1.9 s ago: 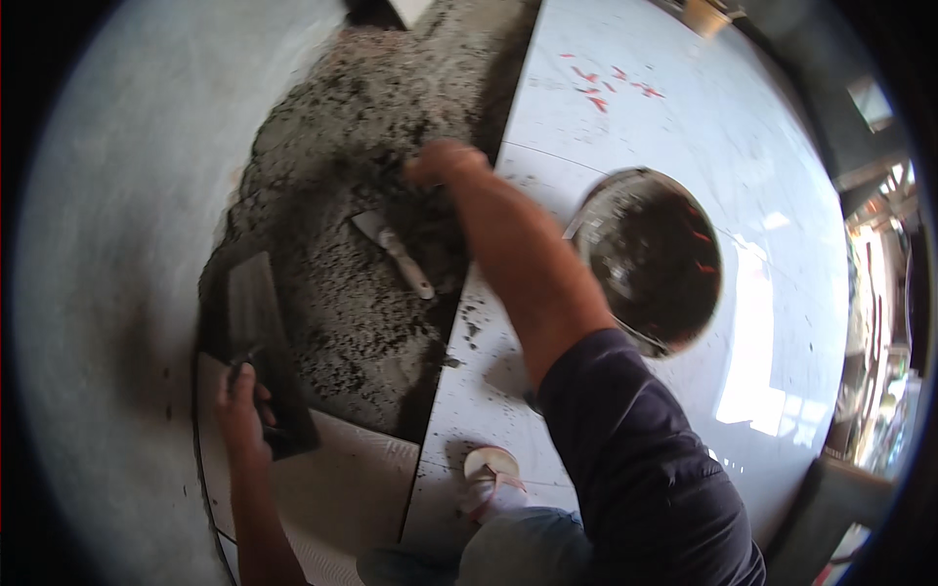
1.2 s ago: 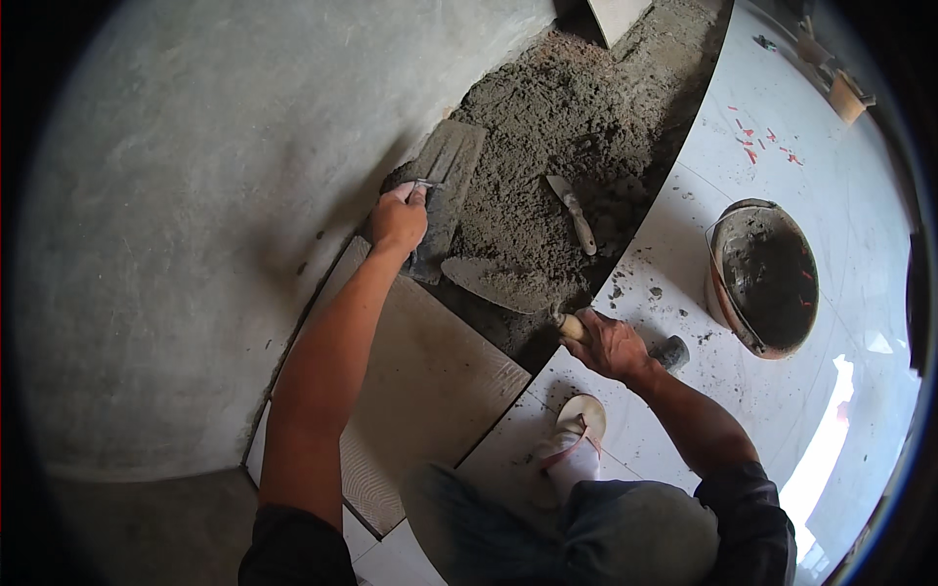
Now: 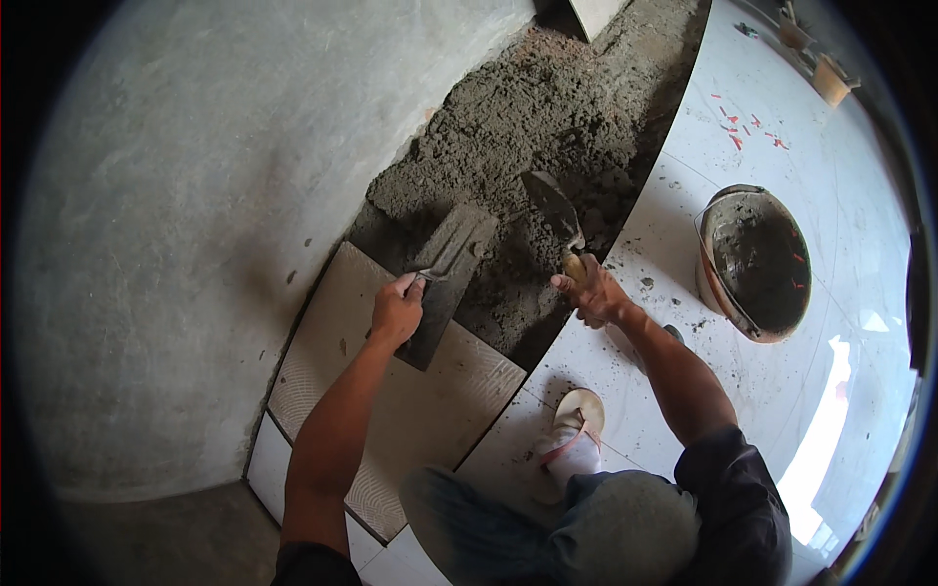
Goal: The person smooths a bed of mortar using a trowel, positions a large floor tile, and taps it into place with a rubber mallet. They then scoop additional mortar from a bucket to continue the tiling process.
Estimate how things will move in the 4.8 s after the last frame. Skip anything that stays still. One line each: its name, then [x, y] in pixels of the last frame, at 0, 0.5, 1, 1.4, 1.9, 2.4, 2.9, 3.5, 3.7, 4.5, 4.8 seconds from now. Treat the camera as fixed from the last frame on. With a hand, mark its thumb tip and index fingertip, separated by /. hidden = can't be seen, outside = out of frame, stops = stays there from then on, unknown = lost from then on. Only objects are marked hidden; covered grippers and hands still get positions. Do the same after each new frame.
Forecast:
rectangular steel finishing trowel: [443, 284] [469, 287] [462, 252] [485, 270] [455, 214] [432, 224] [456, 263] [463, 240] [461, 230] [487, 215] [475, 207]
pointed trowel with wooden handle: [564, 234] [532, 244] [567, 218] [523, 211] [557, 285] [552, 275] [578, 226] [565, 206] [562, 199] [582, 215] [610, 207]
left hand: [420, 279]/[417, 272] [451, 266]/[461, 269] [427, 242]/[440, 239] [454, 249]/[464, 244] [426, 213]/[431, 211] [403, 225]/[416, 222] [437, 268]/[449, 268] [465, 285]/[468, 261] [457, 278]/[459, 255] [481, 263]/[482, 242] [468, 219]/[456, 202]
right hand: [557, 282]/[569, 269] [569, 254]/[558, 289] [567, 269]/[573, 258] [532, 267]/[545, 254] [549, 340]/[555, 318] [553, 318]/[556, 305] [584, 251]/[571, 264] [562, 252]/[570, 254] [571, 233]/[564, 244] [580, 260]/[572, 241] [582, 268]/[599, 244]

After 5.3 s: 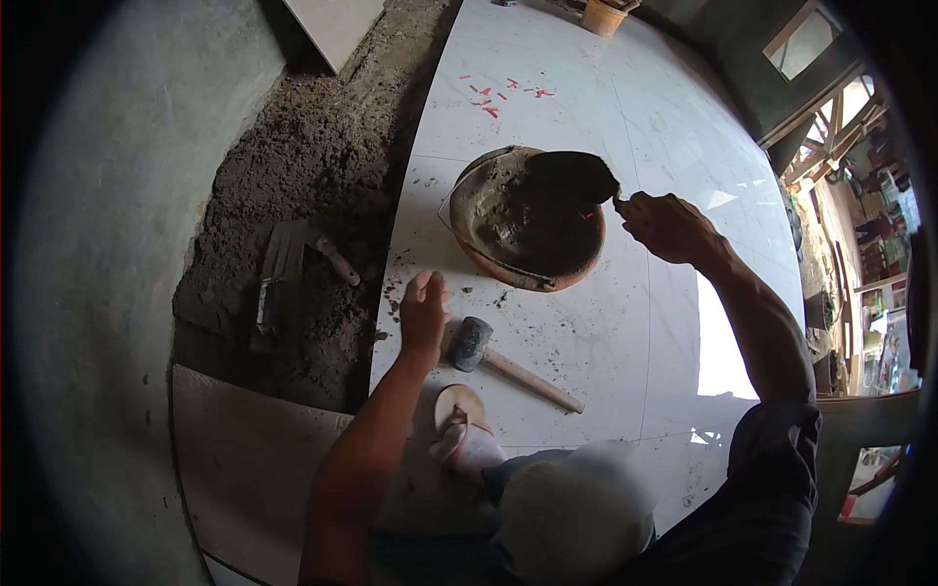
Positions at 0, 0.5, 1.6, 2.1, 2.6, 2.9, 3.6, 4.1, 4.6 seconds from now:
pointed trowel with wooden handle: [598, 188] [587, 218] [513, 254] [496, 274] [537, 296] stops
mortar bucket with wire handle: [526, 218] [532, 218] [488, 242] stops
left hand: [439, 272]/[432, 271] [481, 244]/[485, 251] [437, 289]/[446, 293] [428, 402]/[421, 397] unknown
right hand: [628, 226]/[634, 215] [597, 230]/[612, 239] [547, 295]/[545, 289] [502, 343]/[500, 306] outside outside [808, 540]/[778, 553] [904, 320]/[879, 313] unknown

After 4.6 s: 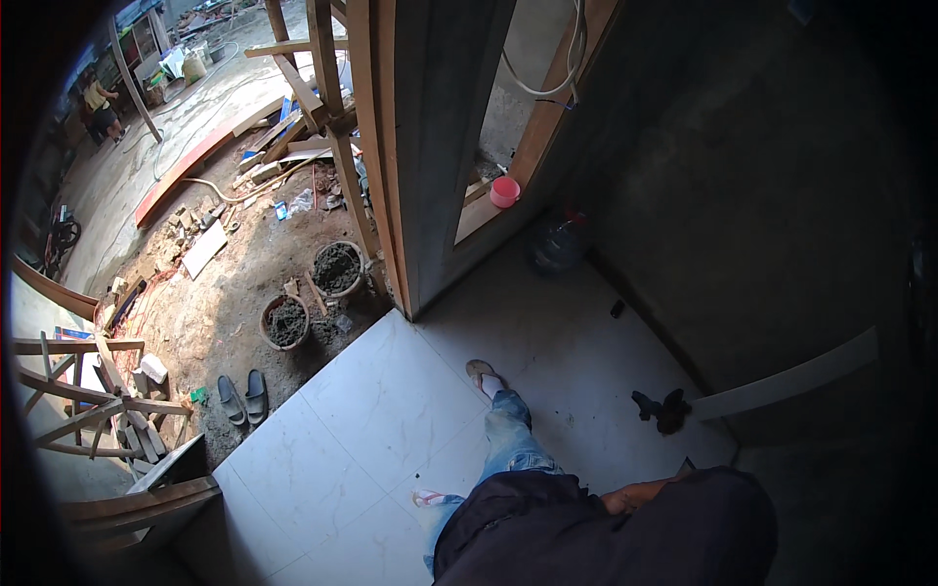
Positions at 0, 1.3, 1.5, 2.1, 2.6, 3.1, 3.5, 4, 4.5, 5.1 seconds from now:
pink plastic water dipper: [504, 192] [467, 271] [460, 388] outside outside [535, 527] [517, 279] [455, 240] [472, 257] hidden
right hand: [588, 519]/[583, 518] [478, 279]/[477, 274] [475, 371]/[471, 366] [550, 570]/[545, 576] outside [534, 495]/[531, 489] [511, 273]/[514, 265] [455, 224]/[459, 211] [518, 318]/[520, 310] [595, 554]/[581, 551]

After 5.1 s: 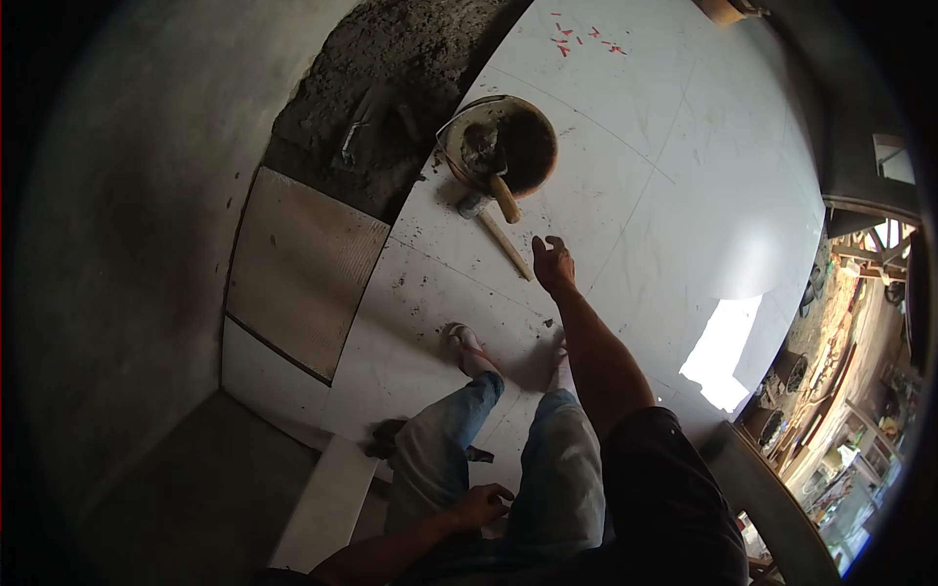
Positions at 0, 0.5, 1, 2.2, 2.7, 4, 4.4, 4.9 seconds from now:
pointed trowel with wooden handle: [495, 179] [504, 160] [516, 103] [525, 140] [526, 154] [465, 178] [479, 159] [491, 173]
mortar bucket with wire handle: [498, 148] [498, 148] [501, 148] [497, 150] [497, 150] [490, 162] stops
rubber mallet: [494, 233] [494, 233] [494, 233] [484, 221] [521, 268] stops
left hand: [507, 508]/[509, 499] [437, 278]/[442, 277] [449, 145]/[452, 151] [479, 211]/[469, 191] [489, 238]/[489, 225] [445, 177]/[454, 177] stops
right hand: [537, 240]/[553, 240] [513, 189]/[522, 178] [566, 136]/[552, 114] [557, 158]/[551, 142] [541, 174]/[548, 164] [494, 178]/[474, 188] [516, 154]/[485, 156] [522, 186]/[532, 186]

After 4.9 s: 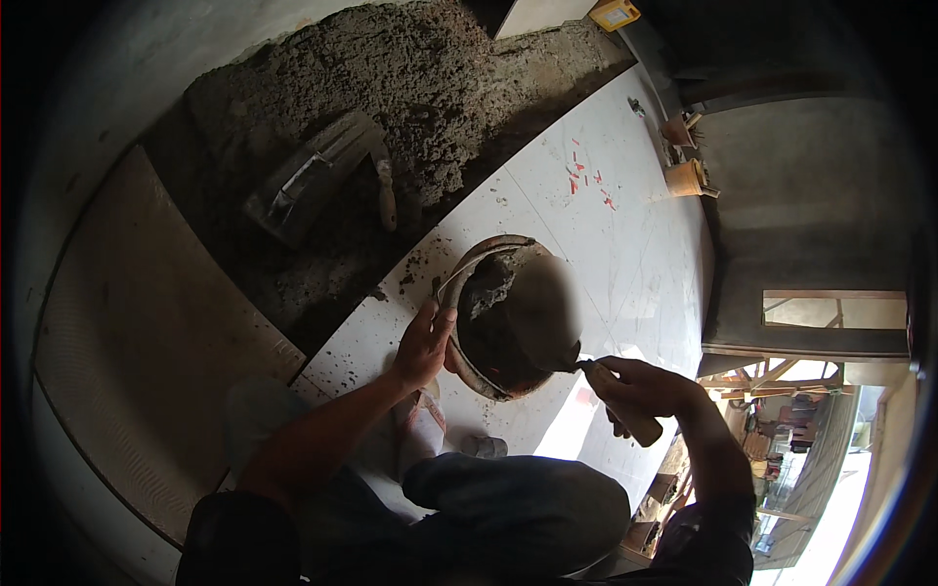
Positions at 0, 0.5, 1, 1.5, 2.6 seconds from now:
pointed trowel with wooden handle: [572, 359] [557, 285] [556, 370] [549, 389] [535, 404]
mortar bucket with wire handle: [506, 316] [506, 318] [505, 346] [507, 351] [499, 353]
right hand: [602, 385]/[592, 377] [598, 304]/[580, 279] [574, 398]/[572, 391] [578, 431]/[568, 403] [554, 426]/[560, 427]

